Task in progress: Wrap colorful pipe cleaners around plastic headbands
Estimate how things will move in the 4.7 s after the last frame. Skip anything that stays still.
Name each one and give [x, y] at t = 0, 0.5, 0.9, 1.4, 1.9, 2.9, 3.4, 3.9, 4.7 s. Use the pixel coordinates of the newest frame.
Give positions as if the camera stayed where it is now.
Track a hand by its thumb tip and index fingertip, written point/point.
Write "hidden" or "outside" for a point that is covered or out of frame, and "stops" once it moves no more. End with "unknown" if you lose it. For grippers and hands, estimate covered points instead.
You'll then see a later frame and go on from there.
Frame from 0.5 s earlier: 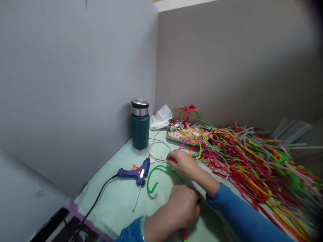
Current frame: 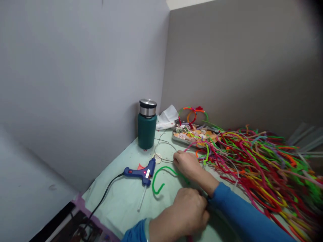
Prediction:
thin gray plastic headband: [166, 143] [168, 143] [168, 142] [204, 118] hidden hidden hidden hidden hidden
curved green pipe cleaner: [161, 168] [161, 168] [161, 168] [161, 168] [161, 168] [161, 168] [161, 168] [163, 170] [154, 152]
thin dark wire stick: [163, 141] [163, 141] [163, 141] [163, 141] [163, 141] [163, 141] [163, 141] [161, 138] [173, 141]
left hand: [210, 216]/[204, 213] [132, 174]/[142, 168] [135, 175]/[139, 173] [134, 175]/[138, 173] [135, 175]/[138, 174] [131, 171]/[138, 167] [165, 191]/[169, 194] [169, 191]/[173, 195] [154, 163]/[157, 166]
right hand: [177, 160]/[177, 162] [181, 159]/[179, 160] [174, 161]/[173, 161] [209, 135]/[208, 135] [172, 161]/[170, 162] [170, 167]/[171, 168] [171, 151]/[170, 152] [164, 143]/[165, 141] [169, 145]/[168, 146]

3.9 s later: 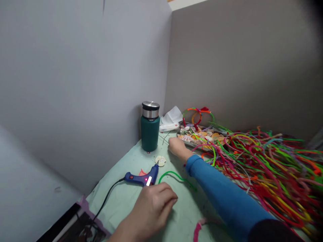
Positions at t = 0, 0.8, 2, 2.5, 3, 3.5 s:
blue hot glue gun: [147, 179] [147, 179] [147, 179] [147, 179] [148, 181] [155, 177]
curved green pipe cleaner: [167, 173] [158, 155] [222, 159] stops
thin dark wire stick: [165, 140] [177, 144] [167, 151] [167, 151] [170, 152] [176, 153]
left hand: [172, 198]/[177, 202] [158, 167]/[161, 170] [153, 159]/[155, 160] [155, 159]/[155, 161] [134, 185]/[140, 173] [145, 182]/[143, 176]
right hand: [167, 145]/[169, 143] [173, 148]/[172, 149] [165, 152]/[164, 154] [165, 153]/[164, 154] [170, 151]/[169, 156] [180, 181]/[176, 181]

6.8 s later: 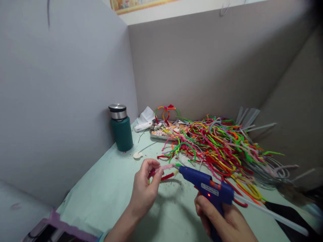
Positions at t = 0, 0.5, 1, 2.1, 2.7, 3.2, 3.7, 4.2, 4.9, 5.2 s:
red zigzag pipe cleaner: hidden hidden hidden hidden [191, 173] [191, 173] [190, 171] [194, 169] [165, 160] [164, 159]
multicolor wrapped headband: [173, 166] [173, 166] [171, 166] [166, 162] [164, 160] [160, 155] [165, 156] [170, 160] [168, 165] [168, 165]
blue hot glue gun: hidden [211, 190] [210, 187] [210, 184] [212, 180] [194, 202] [178, 201] stops
left hand: [162, 168]/[159, 167] [161, 169]/[158, 167] [158, 170]/[156, 169] [150, 169]/[148, 168] [149, 166]/[147, 166] [145, 162]/[143, 162] [150, 162]/[149, 160] [155, 163]/[155, 161] [158, 163]/[159, 165] [156, 161]/[160, 169]

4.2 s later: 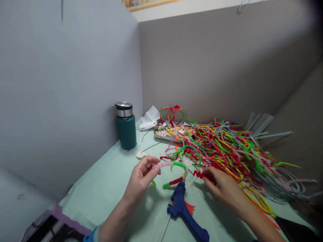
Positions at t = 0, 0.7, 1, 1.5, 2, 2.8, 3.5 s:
red zigzag pipe cleaner: [200, 175] [174, 165] [172, 165] [172, 165] [175, 164] [170, 167] [161, 156]
multicolor wrapped headband: [175, 163] [173, 168] [173, 168] [172, 168] [174, 167] [169, 169] [162, 158]
left hand: [159, 166]/[159, 163] [162, 166]/[163, 168] [161, 163]/[164, 172] [164, 164]/[163, 174] [161, 162]/[161, 173] [158, 164]/[156, 176] [148, 155]/[147, 167]
right hand: [204, 178]/[204, 179] [180, 168]/[177, 167] [179, 166]/[175, 166] [175, 166]/[172, 167] [182, 166]/[181, 160] [176, 160]/[178, 167] [176, 157]/[171, 150]

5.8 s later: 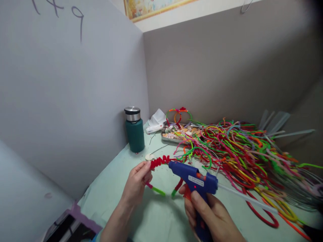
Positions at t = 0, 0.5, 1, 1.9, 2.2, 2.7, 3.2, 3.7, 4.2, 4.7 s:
red zigzag pipe cleaner: [160, 161] [162, 162] [163, 162] [161, 162] [164, 162] [164, 162] [165, 163] stops
multicolor wrapped headband: [165, 164] [166, 165] [167, 165] [167, 165] [168, 164] [169, 165] [170, 165] [171, 165] stops
blue hot glue gun: [197, 182] [193, 180] [197, 180] [206, 181] [198, 179] [204, 180] [205, 181] [204, 181] [205, 181] [207, 180]
left hand: [151, 162]/[149, 172] [153, 163]/[155, 171] [153, 162]/[154, 170] [152, 162]/[150, 172] [155, 162]/[155, 172] [155, 162]/[156, 171] [156, 162]/[157, 171] stops
right hand: [190, 190]/[180, 192] [186, 188]/[176, 199] [190, 187]/[183, 207] [199, 189]/[195, 211] [191, 186]/[187, 206] [197, 188]/[194, 209] [198, 189]/[195, 210] [197, 188]/[195, 210] [198, 188]/[196, 209] [199, 186]/[197, 208]

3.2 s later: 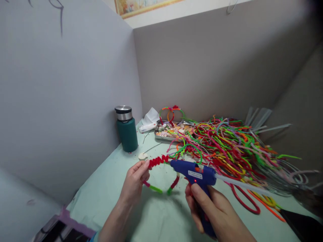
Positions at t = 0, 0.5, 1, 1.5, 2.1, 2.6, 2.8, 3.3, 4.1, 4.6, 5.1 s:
red zigzag pipe cleaner: [158, 161] [160, 160] [160, 160] [161, 160] [158, 159] [165, 165] [173, 173] [174, 179] [175, 177] [170, 168] [172, 166]
multicolor wrapped headband: [163, 163] [165, 163] [165, 162] [166, 162] [164, 160] [169, 167] [174, 174] [175, 174] [175, 177] [171, 171] [172, 169]
blue hot glue gun: [197, 176] [196, 176] [197, 176] [198, 175] [207, 182] [189, 197] stops
left hand: [149, 161]/[150, 170] [151, 161]/[151, 170] [151, 160]/[151, 170] [151, 160]/[152, 170] [149, 160]/[148, 168] [153, 164]/[152, 173] [159, 169]/[157, 180] [162, 172]/[159, 184] [163, 172]/[161, 184] [158, 166]/[158, 177] [161, 165]/[162, 172]
right hand: [190, 184]/[187, 205] [189, 184]/[187, 205] [190, 184]/[189, 204] [191, 181]/[190, 203] [200, 192]/[202, 208] [195, 196]/[194, 188] [191, 176]/[189, 173] [187, 175]/[188, 183] [186, 168]/[186, 174] [185, 173]/[181, 165] [184, 170]/[180, 165]

